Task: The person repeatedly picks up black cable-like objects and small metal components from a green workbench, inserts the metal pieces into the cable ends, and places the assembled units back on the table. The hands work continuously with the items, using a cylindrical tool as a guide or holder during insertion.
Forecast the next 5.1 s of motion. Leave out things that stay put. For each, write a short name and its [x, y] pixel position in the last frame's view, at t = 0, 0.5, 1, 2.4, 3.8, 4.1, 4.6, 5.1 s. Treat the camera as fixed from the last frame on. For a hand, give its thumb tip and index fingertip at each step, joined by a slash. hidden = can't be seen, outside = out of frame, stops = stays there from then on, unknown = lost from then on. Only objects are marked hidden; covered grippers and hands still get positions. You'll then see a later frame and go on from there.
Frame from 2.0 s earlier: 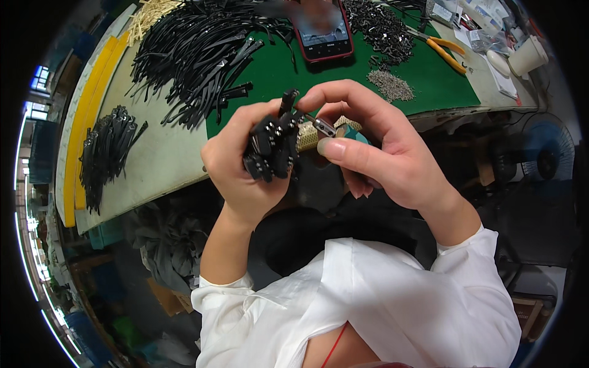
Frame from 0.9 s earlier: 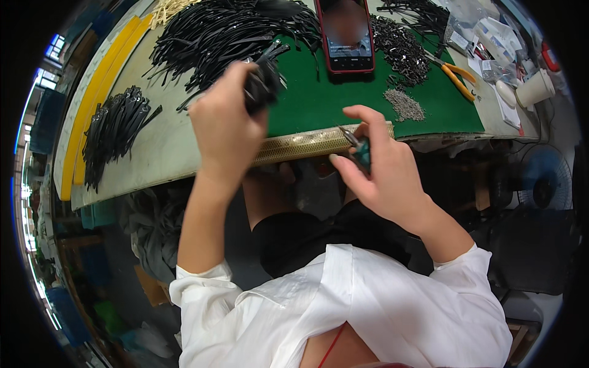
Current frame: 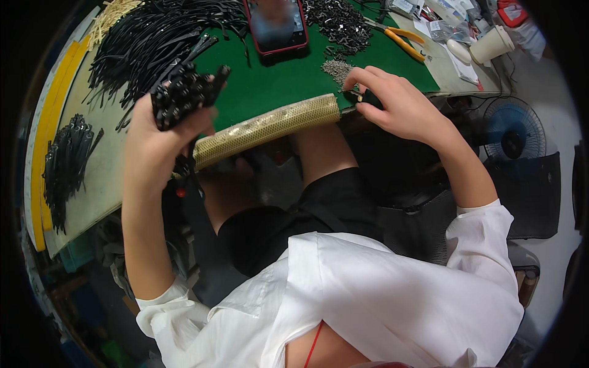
bundle of black eyeglass temple arms: [184, 97] [187, 93] [186, 92] [178, 96] [195, 103] [195, 103] [200, 100] [199, 104]
teal-handled pliers: [364, 97] [364, 98] [356, 93] [342, 89] [363, 99] [362, 98] [351, 92] [353, 90]
left hand: [212, 113]/[208, 108] [217, 105]/[215, 86] [219, 100]/[213, 74] [222, 104]/[212, 90] [226, 115]/[219, 84] [227, 113]/[218, 81] [235, 108]/[227, 77] [235, 111]/[232, 89]
right hand: [363, 105]/[353, 87] [363, 104]/[352, 87] [356, 99]/[344, 84] [343, 98]/[328, 80] [360, 107]/[351, 90] [357, 104]/[348, 87] [353, 103]/[339, 85] [348, 100]/[330, 81]

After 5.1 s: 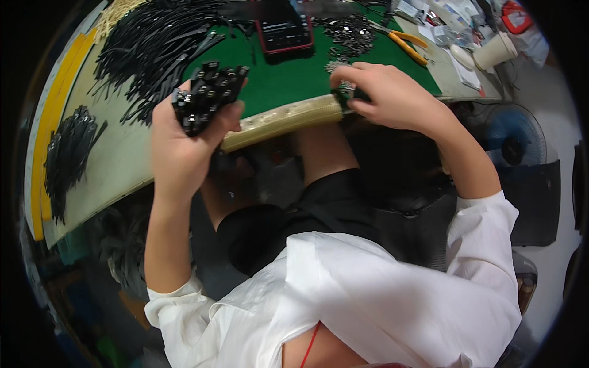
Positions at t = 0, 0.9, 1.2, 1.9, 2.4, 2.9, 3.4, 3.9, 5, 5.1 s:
bundle of black eyeglass temple arms: [207, 97] [245, 151] [230, 125] [49, 151] [62, 152] [60, 162] stops
teal-handled pliers: [353, 92] [288, 144] [275, 131] [346, 114] [339, 104] [335, 108] [328, 117] [327, 118] [371, 102] [362, 110]
black eyeglass temple arm: hidden hidden hidden hidden hidden hidden hidden hidden [223, 89] [242, 106]
left hand: [239, 108]/[236, 86] [258, 138]/[236, 101] [218, 124]/[212, 93] [61, 119]/[48, 139] [62, 125]/[53, 132] [189, 101]/[163, 56] [179, 80]/[147, 61] [178, 92]/[156, 72] [225, 98]/[222, 86] [247, 118]/[246, 105]
right hand: [348, 101]/[331, 82] [276, 126]/[268, 104] [259, 144]/[264, 92] [328, 117]/[323, 106] [327, 107]/[321, 105] [321, 111]/[313, 108] [314, 124]/[307, 119] [314, 129]/[307, 124] [366, 109]/[358, 75] [362, 120]/[353, 74]

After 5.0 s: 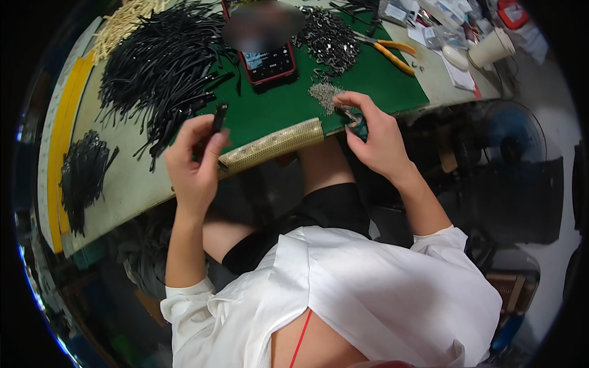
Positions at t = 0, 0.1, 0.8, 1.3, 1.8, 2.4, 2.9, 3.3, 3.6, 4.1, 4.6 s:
teal-handled pliers: [355, 122] [348, 130] [345, 123] [366, 124] [352, 122] [343, 122] [319, 126] [282, 139] [279, 137] [317, 136] [352, 123]
black eyeglass temple arm: [217, 125] [235, 138] [239, 123] [247, 131] [244, 128] [248, 126] [254, 125] [252, 126] [252, 124] [225, 116] [198, 108]
black eyeglass temple arm: hidden hidden hidden hidden hidden hidden hidden hidden hidden [197, 94] [210, 78]
left hand: [220, 133]/[217, 122] [241, 148]/[239, 136] [246, 127]/[247, 113] [252, 136]/[253, 122] [251, 135]/[252, 118] [254, 133]/[254, 117] [260, 127]/[257, 121] [256, 128]/[253, 122] [250, 130]/[250, 123] [189, 99]/[188, 90] [198, 103]/[204, 79]
right hand: [351, 129]/[342, 98] [349, 139]/[337, 97] [337, 129]/[328, 108] [360, 130]/[348, 102] [349, 128]/[339, 114] [343, 130]/[329, 115] [310, 139]/[294, 117] [273, 138]/[264, 121] [272, 136]/[276, 120] [302, 142]/[305, 108] [349, 129]/[341, 113]

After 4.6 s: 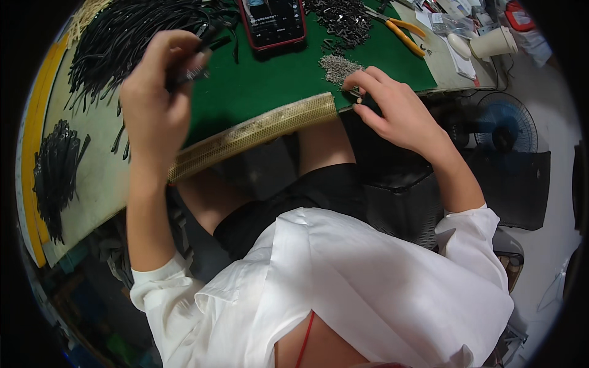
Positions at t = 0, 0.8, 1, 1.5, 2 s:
teal-handled pliers: [364, 99] [352, 93] [349, 92] [333, 88] [289, 104]
black eyeglass temple arm: [187, 76] [218, 125] [221, 126] [241, 132] [248, 130]
black eyeglass temple arm: [204, 39] [232, 83] [233, 85] [246, 91] [247, 85]
left hand: [186, 71]/[197, 40] [232, 100]/[229, 74] [233, 102]/[230, 77] [247, 103]/[243, 88] [242, 108]/[246, 81]
right hand: [359, 106]/[352, 88] [348, 98]/[338, 82] [344, 95]/[334, 80] [326, 98]/[310, 78] [279, 110]/[263, 83]

